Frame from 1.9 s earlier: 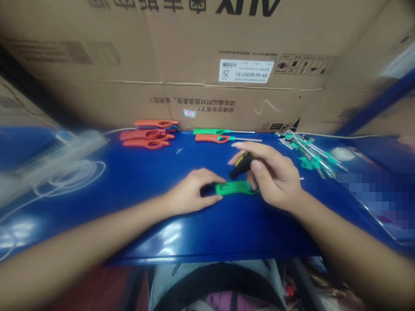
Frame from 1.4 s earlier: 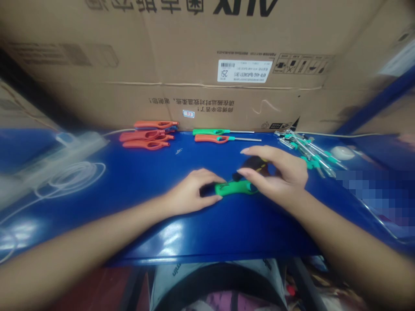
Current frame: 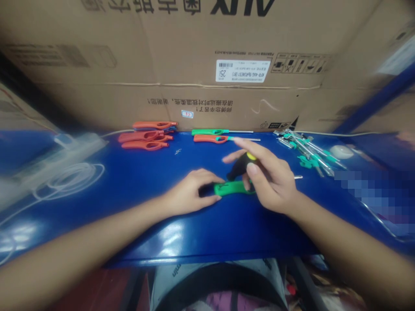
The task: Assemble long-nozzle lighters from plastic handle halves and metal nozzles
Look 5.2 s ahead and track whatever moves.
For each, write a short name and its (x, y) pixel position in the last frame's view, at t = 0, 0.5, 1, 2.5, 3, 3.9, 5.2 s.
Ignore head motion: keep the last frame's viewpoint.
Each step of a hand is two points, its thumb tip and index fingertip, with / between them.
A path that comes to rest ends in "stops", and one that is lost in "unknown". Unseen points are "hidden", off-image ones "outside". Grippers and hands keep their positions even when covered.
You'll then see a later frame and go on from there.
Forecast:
green long-nozzle lighter: (241, 187) (227, 189) (263, 181) (229, 186) (244, 185) stops
black and yellow screwdriver: (237, 168) (237, 181) (194, 242) (239, 157) (254, 140) (242, 151) (234, 156)
left hand: (221, 198)/(227, 185) (220, 198)/(226, 187) (218, 196)/(222, 190) (218, 197)/(224, 184) (221, 197)/(227, 182) (230, 197)/(233, 183) (230, 195)/(232, 184)
right hand: (248, 168)/(234, 144) (236, 189)/(225, 171) (225, 193)/(206, 190) (228, 175)/(223, 155) (238, 150)/(255, 117) (234, 165)/(243, 137) (238, 171)/(234, 142)

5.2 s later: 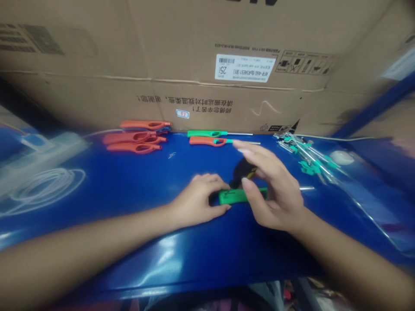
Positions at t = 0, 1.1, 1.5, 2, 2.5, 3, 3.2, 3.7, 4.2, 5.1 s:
black and yellow screwdriver: (241, 172) (238, 162) (240, 167) (248, 170) (237, 166) (247, 172) (239, 164) (250, 167) (242, 167) (241, 169)
right hand: (242, 185)/(240, 155) (248, 156)/(228, 138) (249, 161)/(232, 147) (239, 170)/(231, 152) (245, 169)/(226, 148) (241, 174)/(231, 154) (246, 164)/(230, 142) (242, 160)/(244, 146) (248, 164)/(235, 141) (240, 171)/(232, 151)

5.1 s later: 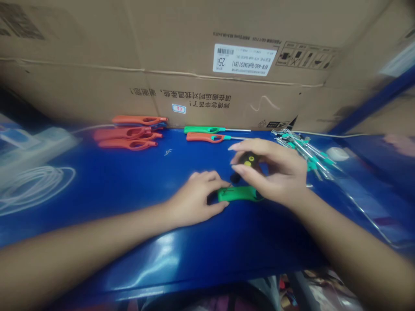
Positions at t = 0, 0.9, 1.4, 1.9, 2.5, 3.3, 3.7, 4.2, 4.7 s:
green long-nozzle lighter: (244, 194) (243, 193) (243, 194) (232, 195) (237, 194) (227, 196) (238, 192) (222, 156) (212, 127)
black and yellow screwdriver: (241, 166) (243, 175) (248, 168) (243, 173) (239, 174) (271, 144) (286, 130) (280, 138) hidden
left hand: (228, 204)/(233, 190) (227, 203)/(230, 191) (227, 201)/(230, 191) (228, 201)/(228, 192) (228, 202)/(228, 193) (228, 202)/(231, 190) (212, 200)/(221, 187) (201, 158)/(204, 154) (193, 130)/(195, 125)
right hand: (240, 168)/(231, 148) (245, 173)/(224, 154) (250, 169)/(227, 154) (238, 179)/(226, 165) (244, 174)/(223, 164) (231, 183)/(214, 176) (286, 126)/(282, 112) (277, 145)/(272, 140) (274, 159)/(267, 150)

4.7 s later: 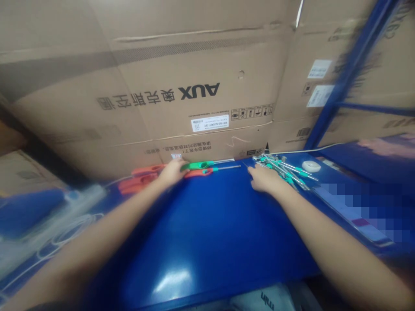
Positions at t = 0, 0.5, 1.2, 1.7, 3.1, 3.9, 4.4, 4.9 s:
red handle cover half: (148, 169) (148, 169) (155, 165) (185, 199) (205, 202) (209, 202) (188, 201) (188, 201)
red handle half with mechanism: hidden hidden (156, 167) (206, 210) (213, 219) (211, 219) (197, 215) (196, 220)
metal nozzle with tube: hidden hidden hidden hidden hidden (277, 163) (259, 158) (214, 194)
left hand: (189, 169)/(190, 165) (183, 169)/(184, 165) (159, 167)/(158, 171) (209, 220)/(210, 220) (204, 214)/(207, 201) (199, 215)/(208, 208) (183, 213)/(193, 209) (183, 218)/(190, 213)
right hand: (254, 181)/(249, 174) (239, 182)/(236, 177) (228, 191)/(225, 185) (213, 217)/(213, 218) (223, 197)/(236, 200) (278, 171)/(277, 167) (255, 160)/(257, 161) (212, 195)/(218, 201)

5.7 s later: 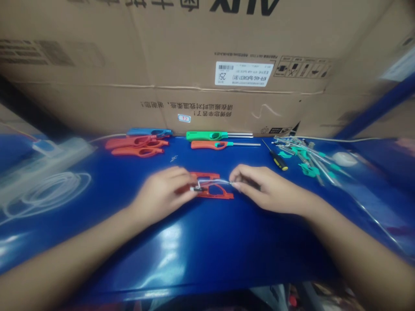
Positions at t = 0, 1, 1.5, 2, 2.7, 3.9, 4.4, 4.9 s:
metal nozzle with tube: (235, 183) (239, 194) (232, 196) (235, 199) (231, 199) (231, 198) stops
left hand: (198, 190)/(197, 186) (199, 191)/(206, 189) (199, 191)/(206, 190) (201, 194)/(207, 192) (202, 193)/(207, 190) (204, 197)/(208, 194) (206, 195)/(207, 192) (202, 197)/(209, 193)
right hand: (233, 186)/(233, 189) (236, 196)/(234, 198) (234, 198)/(238, 201) (226, 201)/(222, 196) (223, 202)/(228, 203) (223, 200)/(225, 200) (224, 197)/(221, 199) (224, 195)/(223, 196)

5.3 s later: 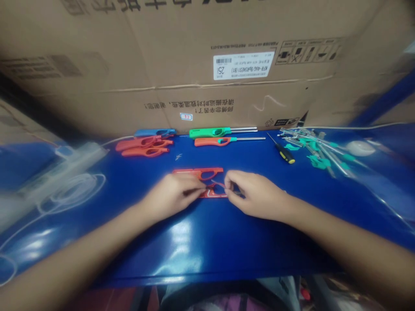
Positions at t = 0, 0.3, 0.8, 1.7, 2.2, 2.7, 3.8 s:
left hand: (204, 191)/(208, 191) (203, 192)/(205, 192) (205, 190)/(205, 191) (204, 190)/(205, 190) (205, 190)/(204, 191) (204, 192)/(204, 193) (205, 200)/(208, 193)

